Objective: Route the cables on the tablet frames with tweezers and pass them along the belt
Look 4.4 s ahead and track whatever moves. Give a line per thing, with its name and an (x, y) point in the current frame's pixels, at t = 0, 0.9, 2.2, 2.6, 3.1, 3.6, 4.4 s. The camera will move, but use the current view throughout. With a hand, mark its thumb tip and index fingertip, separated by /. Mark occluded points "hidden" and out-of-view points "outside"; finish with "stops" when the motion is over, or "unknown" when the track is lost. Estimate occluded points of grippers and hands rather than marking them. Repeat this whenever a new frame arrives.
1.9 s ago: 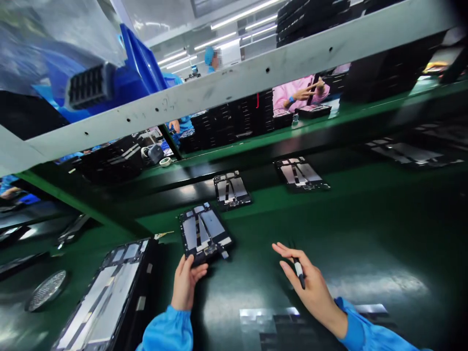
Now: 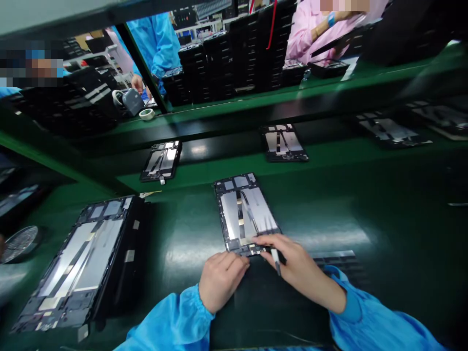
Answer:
black tweezers with white wrap: (275, 256) (258, 251) (276, 257) (284, 255) (271, 267) (277, 256) (250, 221)
left hand: (246, 265)/(250, 261) (240, 257)/(240, 258) (228, 265)/(239, 254) (226, 264)/(239, 255) (227, 264)/(238, 257) (247, 290)/(260, 284) (231, 266)/(236, 260)
right hand: (266, 250)/(256, 242) (249, 252)/(243, 247) (258, 253)/(252, 251) (266, 250)/(261, 252) (254, 265)/(247, 263) (261, 263)/(265, 265) (234, 235)/(243, 238)

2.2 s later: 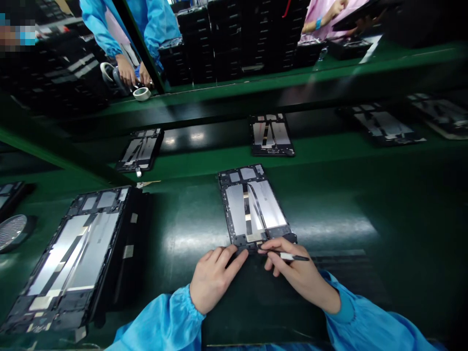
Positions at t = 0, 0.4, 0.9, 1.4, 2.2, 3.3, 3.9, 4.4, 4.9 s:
black tweezers with white wrap: (287, 256) (294, 254) (282, 267) (285, 254) (259, 217) (263, 217) (280, 226) (278, 226) (302, 215)
left hand: (233, 262)/(245, 251) (231, 261)/(245, 252) (232, 261)/(243, 254) (253, 288)/(267, 282) (236, 263)/(242, 257) (233, 264)/(245, 254) (235, 262)/(246, 254) (240, 261)/(252, 251) (250, 260)/(255, 249)
right hand: (267, 251)/(259, 249) (274, 248)/(268, 250) (263, 265)/(255, 262) (269, 261)/(272, 263) (241, 232)/(250, 235) (247, 228)/(254, 231) (262, 231)/(265, 238) (262, 231)/(265, 239) (290, 211)/(290, 220)

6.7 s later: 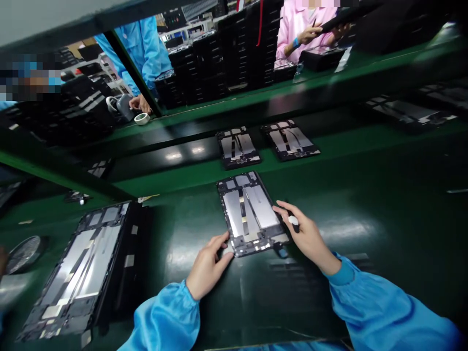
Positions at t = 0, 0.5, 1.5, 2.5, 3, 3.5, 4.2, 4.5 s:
black tweezers with white wrap: (292, 220) (298, 233) (254, 260) (274, 258) (275, 259) (288, 251) (290, 242) (254, 220)
left hand: (227, 249)/(227, 231) (240, 248)/(243, 251) (232, 264)/(240, 254) (232, 264)/(241, 253) (230, 267)/(240, 257) (241, 281)/(253, 273) (251, 293)/(265, 289) (231, 265)/(237, 259)
right hand: (281, 213)/(276, 203) (279, 227)/(271, 212) (263, 255)/(232, 247) (257, 255)/(253, 256) (258, 257)/(251, 255) (265, 257)/(266, 260) (267, 248)/(274, 255) (238, 233)/(247, 233)

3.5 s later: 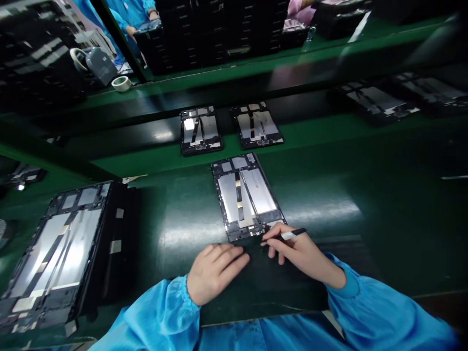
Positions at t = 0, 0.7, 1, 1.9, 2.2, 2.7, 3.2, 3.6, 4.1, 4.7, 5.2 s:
open tablet frame with ribbon cables: (246, 196) (246, 196) (244, 195) (243, 194) (243, 194) (243, 194) (243, 194) (244, 193) (246, 194) (266, 148) (235, 122)
open tablet frame with ribbon cables: (257, 125) (257, 125) (257, 125) (257, 125) (257, 125) (257, 125) (257, 125) (257, 125) (257, 125) (257, 125) (204, 131)
black tweezers with white wrap: (287, 235) (291, 226) (253, 204) (250, 207) (250, 206) (269, 211) (270, 209) (269, 209) (290, 200) (315, 241) (263, 262)
left hand: (237, 264)/(249, 256) (247, 274)/(261, 271) (227, 248)/(234, 242) (228, 248)/(233, 242) (226, 250)/(237, 240) (226, 248)/(237, 239) (228, 247)/(241, 237) (234, 246)/(243, 236) (231, 245)/(237, 237) (258, 179)/(262, 171) (181, 140)/(174, 138)
right hand: (263, 241)/(263, 244) (267, 232)/(273, 238) (236, 217)/(245, 217) (236, 218)/(242, 218) (235, 218)/(241, 218) (253, 217)/(258, 222) (253, 216)/(258, 221) (252, 216)/(257, 221) (268, 198)/(272, 205) (296, 232)/(281, 220) (261, 259)/(242, 256)

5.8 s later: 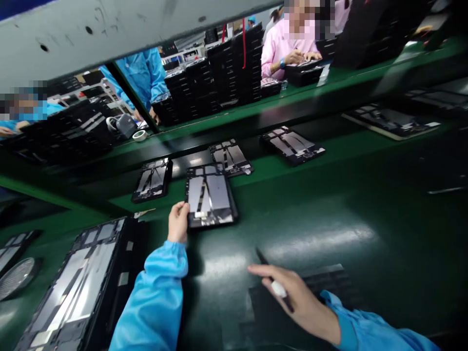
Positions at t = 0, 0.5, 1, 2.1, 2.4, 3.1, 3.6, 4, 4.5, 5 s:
open tablet frame with ribbon cables: (210, 196) (235, 224) (231, 224) (235, 222) (237, 221) (239, 222) (236, 222) (239, 223) (241, 224) (242, 225)
black tweezers with white wrap: (277, 287) (287, 252) (278, 259) (251, 260) (251, 261) (250, 266) (269, 266) (276, 264) (266, 274) (275, 288)
left hand: (189, 199)/(188, 201) (223, 270)/(221, 249) (230, 263)/(233, 259) (235, 269)/(236, 259) (235, 267)/(237, 270) (225, 279)/(236, 268) (226, 278)/(238, 265) (226, 278)/(238, 266) (225, 280)/(235, 269) (238, 339)/(252, 333)
right hand: (264, 281)/(249, 271) (278, 260)/(270, 236) (263, 257)/(254, 243) (243, 262)/(234, 255) (243, 263)/(233, 254) (252, 265)/(230, 253) (255, 264)/(245, 259) (260, 261)/(255, 262) (252, 275)/(243, 273) (256, 296)/(260, 300)

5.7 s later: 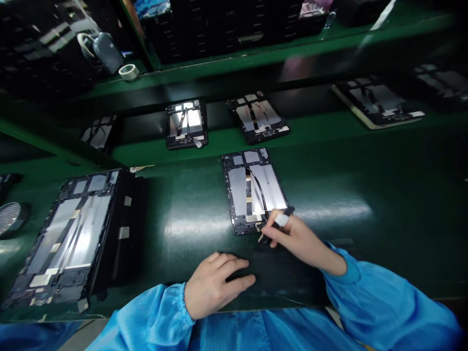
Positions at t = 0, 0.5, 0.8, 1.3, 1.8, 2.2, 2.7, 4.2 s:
open tablet frame with ribbon cables: (255, 191) (254, 189) (254, 188) (254, 188) (254, 188) (253, 189) (253, 190) (253, 111)
open tablet frame with ribbon cables: (258, 117) (258, 117) (258, 117) (258, 117) (258, 117) (258, 117) (258, 117) (209, 120)
black tweezers with white wrap: (282, 220) (258, 199) (258, 200) (259, 200) (278, 207) (278, 206) (277, 207) (294, 206)
left hand: (245, 280)/(255, 275) (236, 241)/(240, 236) (236, 241)/(240, 235) (233, 241)/(243, 233) (233, 239)/(244, 232) (234, 239)/(247, 231) (239, 238)/(252, 228) (201, 123)/(194, 119)
right hand: (258, 228)/(266, 234) (241, 212)/(249, 213) (241, 214)/(249, 214) (241, 214)/(248, 215) (260, 213)/(265, 217) (260, 213)/(264, 217) (260, 212)/(264, 217) (281, 203)/(274, 205)

